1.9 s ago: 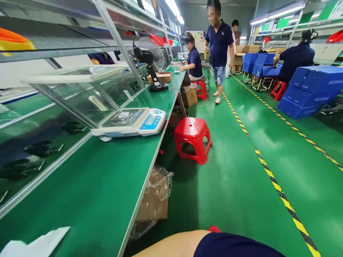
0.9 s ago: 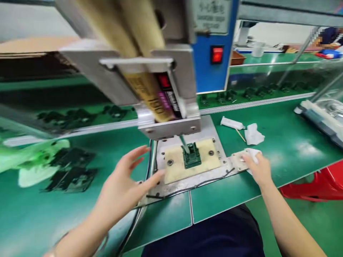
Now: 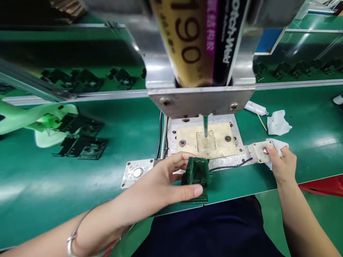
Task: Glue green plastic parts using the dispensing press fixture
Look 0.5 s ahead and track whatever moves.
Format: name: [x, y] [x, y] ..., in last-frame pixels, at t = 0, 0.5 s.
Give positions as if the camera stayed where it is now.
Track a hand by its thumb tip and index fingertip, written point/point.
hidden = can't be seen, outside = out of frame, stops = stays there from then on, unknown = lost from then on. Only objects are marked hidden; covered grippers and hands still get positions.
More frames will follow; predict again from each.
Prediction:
green plastic part: [197, 178] [201, 217]
left hand: [205, 187]/[202, 167] [202, 245]/[190, 202]
right hand: [267, 144]/[267, 147] [272, 149]/[279, 160]

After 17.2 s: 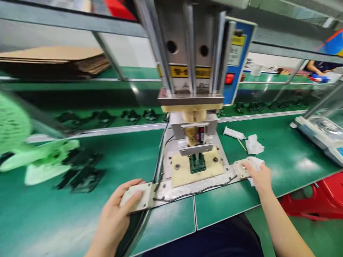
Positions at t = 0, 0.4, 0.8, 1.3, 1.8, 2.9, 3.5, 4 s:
green plastic part: [197, 163] [197, 163] [197, 163] [197, 163] [197, 163] hidden outside [194, 234]
white wiping cloth: [255, 167] [258, 167] [253, 165] [258, 166] [260, 165] [264, 170] [221, 250] [257, 231]
right hand: [243, 162]/[247, 161] [246, 163]/[250, 162] [241, 162]/[244, 162] [245, 163]/[250, 162] [247, 163]/[253, 161] [256, 168]/[255, 165] outside [241, 234]/[244, 225]

